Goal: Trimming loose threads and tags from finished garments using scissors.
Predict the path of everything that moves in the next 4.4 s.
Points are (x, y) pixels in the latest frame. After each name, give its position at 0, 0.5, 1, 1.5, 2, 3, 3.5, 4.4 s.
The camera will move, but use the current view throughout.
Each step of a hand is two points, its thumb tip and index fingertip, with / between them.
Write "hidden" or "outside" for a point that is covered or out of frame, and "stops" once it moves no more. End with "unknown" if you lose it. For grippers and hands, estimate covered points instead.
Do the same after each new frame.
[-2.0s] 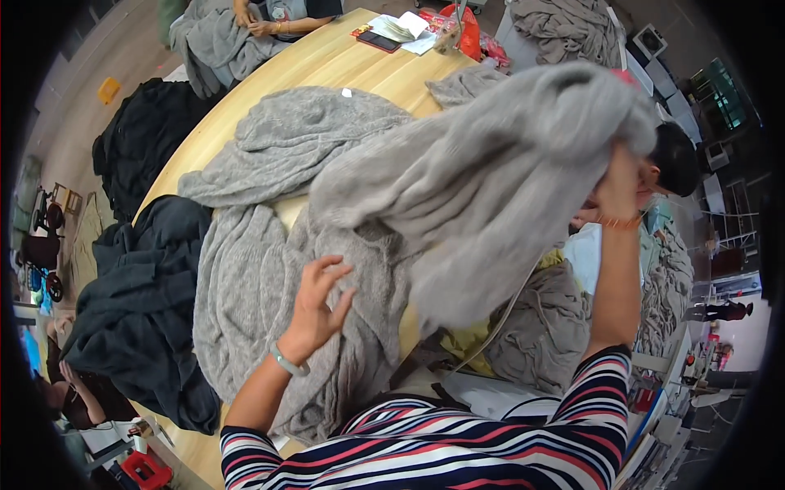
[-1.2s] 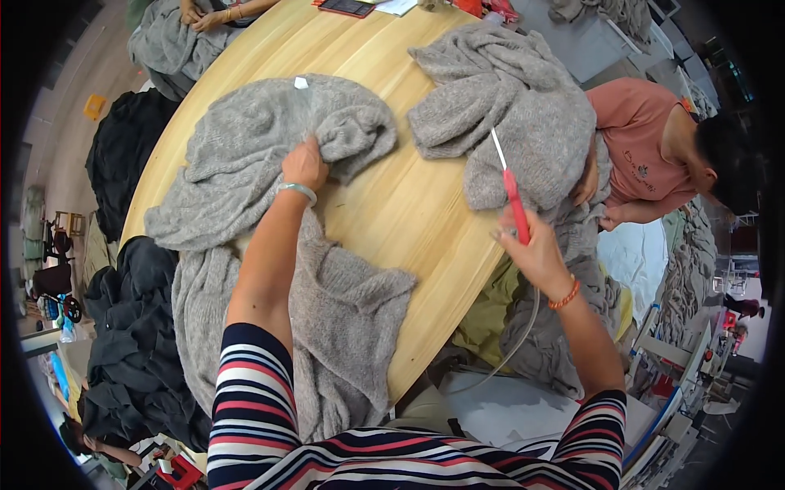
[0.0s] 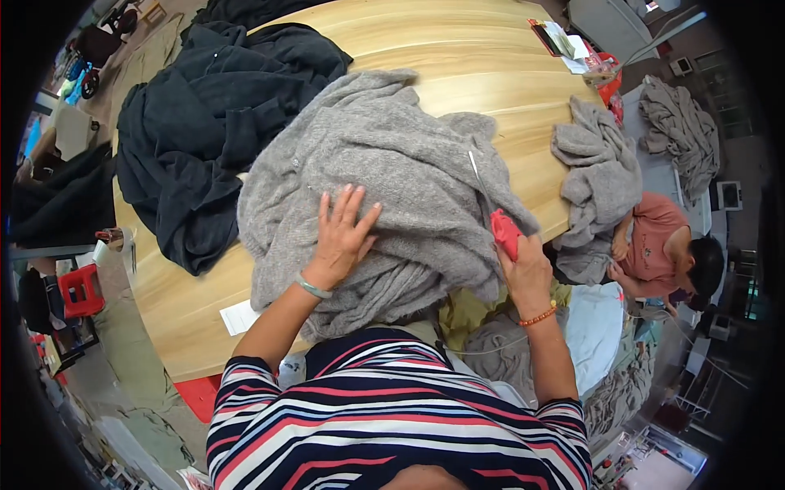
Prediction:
red-handled tool with long metal tip: (499, 222) (461, 264) (403, 230) (412, 251) (510, 167) (593, 121) (535, 176) (517, 243)
grey knit cardigan: (392, 184) (401, 177) (391, 179) (407, 178) (408, 200) (421, 178) (425, 211) (404, 212)
left hand: (370, 230)/(376, 202) (405, 197)/(411, 174) (332, 156)/(316, 139) (354, 193)/(354, 186) (316, 191)/(291, 161) (196, 150)/(199, 144) (399, 267)/(412, 231) (432, 243)/(442, 207)
right hand: (498, 251)/(515, 248) (473, 279)/(484, 268) (421, 249)/(434, 243) (435, 270)/(446, 259) (501, 187)/(506, 199) (581, 172)/(586, 149) (522, 221)/(529, 194) (522, 263)/(535, 257)

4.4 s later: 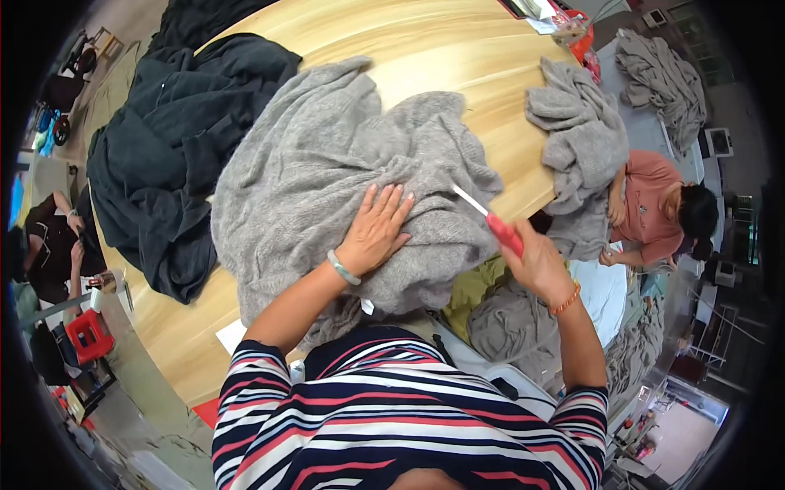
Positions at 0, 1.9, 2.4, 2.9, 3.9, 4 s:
red-handled tool with long metal tip: (495, 224) (376, 166) (677, 126) (588, 133) (451, 261) (443, 273)
grey knit cardigan: (374, 208) (428, 220) (589, 157) (571, 137) stops
grey knit cardigan: hidden hidden (423, 173) (376, 191) (329, 210) (331, 210)
left hand: (407, 236)/(411, 197) (464, 312)/(470, 292) (401, 214)/(404, 205) (369, 276)/(356, 237) (361, 266)/(365, 238) (361, 264)/(363, 235)
right hand: (503, 245)/(517, 236) (430, 252)/(419, 220) (687, 102)/(680, 95) (580, 142)/(583, 159) (458, 280)/(466, 269) (455, 290)/(462, 278)

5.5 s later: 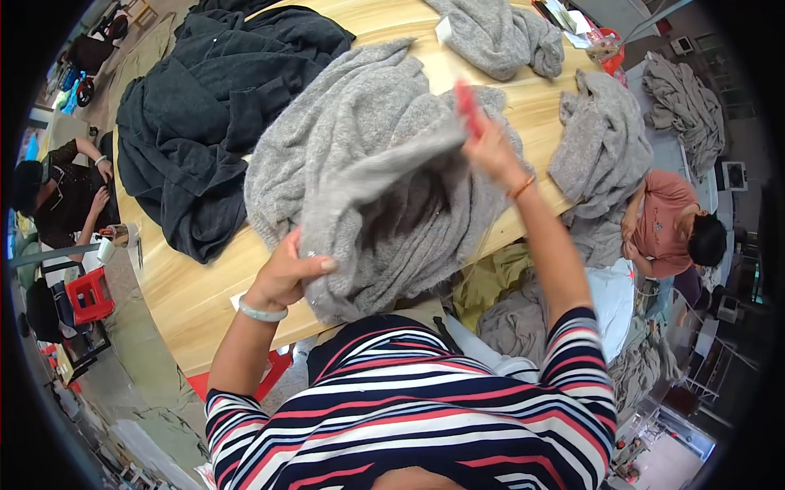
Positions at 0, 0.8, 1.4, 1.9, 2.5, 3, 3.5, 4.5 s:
red-handled tool with long metal tip: (465, 100) (490, 209) (440, 290) (415, 305) (455, 248) (464, 237) (487, 242) (443, 258)
grey knit cardigan: (386, 196) (390, 181) (387, 185) (377, 184) (361, 204) (367, 169) (377, 163) (385, 166)
left hand: (334, 264)/(339, 217) (392, 198)/(391, 193) (384, 209)/(380, 194) (344, 239)/(350, 231) (235, 214)/(242, 196) (332, 227)/(350, 202) (384, 223)/(390, 212) (371, 228)/(382, 206)
right hand: (466, 136)/(454, 110) (495, 230)/(504, 219) (458, 314)/(468, 305) (437, 326)/(447, 314) (460, 267)/(463, 254) (466, 252)/(476, 254) (481, 252)/(478, 257) (458, 285)/(469, 273)

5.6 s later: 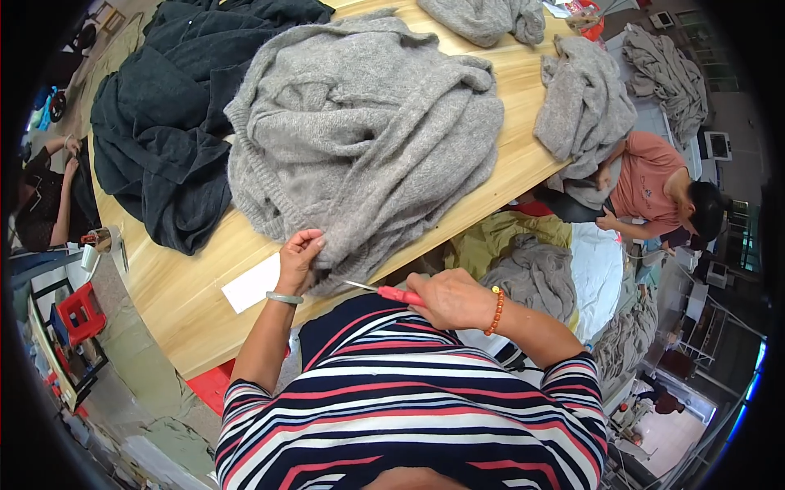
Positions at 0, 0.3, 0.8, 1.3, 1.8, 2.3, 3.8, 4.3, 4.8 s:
red-handled tool with long metal tip: (389, 293) (426, 243) (415, 222) (506, 166) (559, 135) (436, 203) (444, 239) (469, 190) (441, 275)
grey knit cardigan: (368, 147) (366, 145) (412, 105) (566, 56) (586, 108) stops
grey knit cardigan: hidden hidden hidden (608, 120) (383, 150) (364, 156) (361, 169) (374, 162) (363, 177)
left hand: (324, 243)/(321, 231) (276, 194)/(276, 189) (302, 98)/(310, 91) (622, 116)/(639, 113) (384, 234)/(384, 209) (345, 206)/(321, 173) (369, 241)/(369, 217) (391, 231)/(395, 198) (367, 255)/(367, 226)
right hand: (416, 300)/(423, 284) (433, 264)/(439, 248) (442, 236)/(444, 221) (612, 102)/(611, 84) (560, 149)/(557, 143) (450, 216)/(448, 199) (457, 256)/(463, 243) (475, 218)/(484, 207) (462, 289)/(463, 272)

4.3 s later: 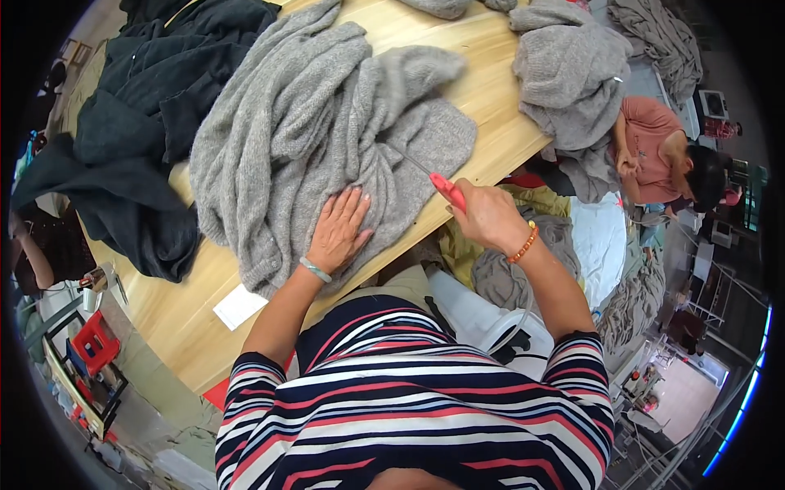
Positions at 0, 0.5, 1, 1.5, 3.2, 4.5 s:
red-handled tool with long metal tip: (442, 184) (419, 279) (415, 253) hidden (433, 181) (341, 161)
grey knit cardigan: (337, 165) (331, 181) (323, 191) (421, 181) (575, 70) (575, 70)
grey knit cardigan: hidden hidden hidden hidden (329, 172) (301, 146)
left hand: (368, 232)/(367, 197) (347, 258)/(342, 231) (232, 270)/(225, 266) (447, 373)/(463, 373) (354, 285)/(358, 251) (262, 220)/(250, 197)
right hand: (451, 214)/(461, 200) (442, 292)/(442, 273) (433, 272)/(432, 253) (432, 227)/(423, 200) (439, 202)/(440, 176) (348, 182)/(340, 159)

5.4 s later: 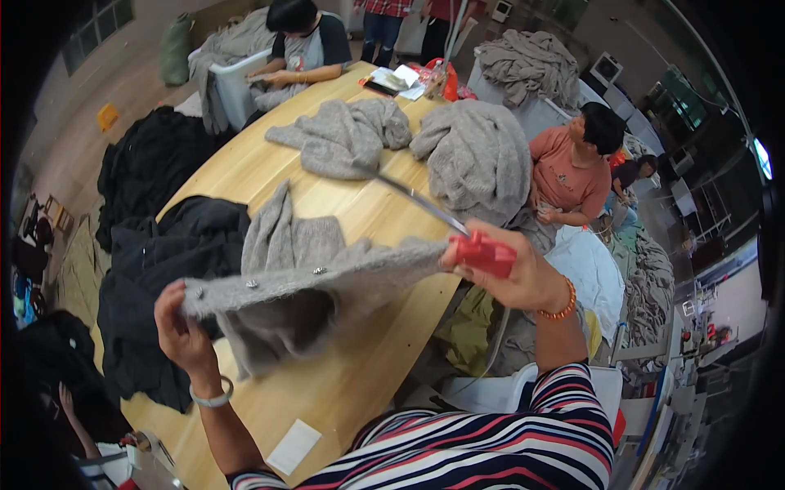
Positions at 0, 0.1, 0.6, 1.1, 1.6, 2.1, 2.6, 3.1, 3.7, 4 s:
red-handled tool with long metal tip: (472, 245) (415, 316) (360, 337) (368, 341) (323, 335) (358, 339) (405, 322) (415, 328) (395, 326) (406, 314)
grey knit cardigan: (313, 294) (305, 287) (314, 298) (315, 307) (312, 298) (308, 292) (346, 285) (338, 298) (327, 311) (332, 303)
left hand: (195, 307)/(188, 296) (204, 303)/(200, 286) (297, 329)/(282, 308) (326, 353)/(317, 328) (317, 353)/(309, 333) (235, 330)/(222, 323) (368, 351)/(368, 334) (309, 318)/(310, 301) (289, 345)/(264, 339) (349, 346)/(335, 327)
right hand: (451, 275)/(438, 256) (427, 330)/(417, 317) (378, 342)/(382, 337) (386, 350)/(390, 341) (341, 347)/(341, 338) (373, 348)/(376, 343) (401, 338)/(403, 336) (418, 342)/(418, 339) (406, 337)/(402, 328) (414, 328)/(413, 318)

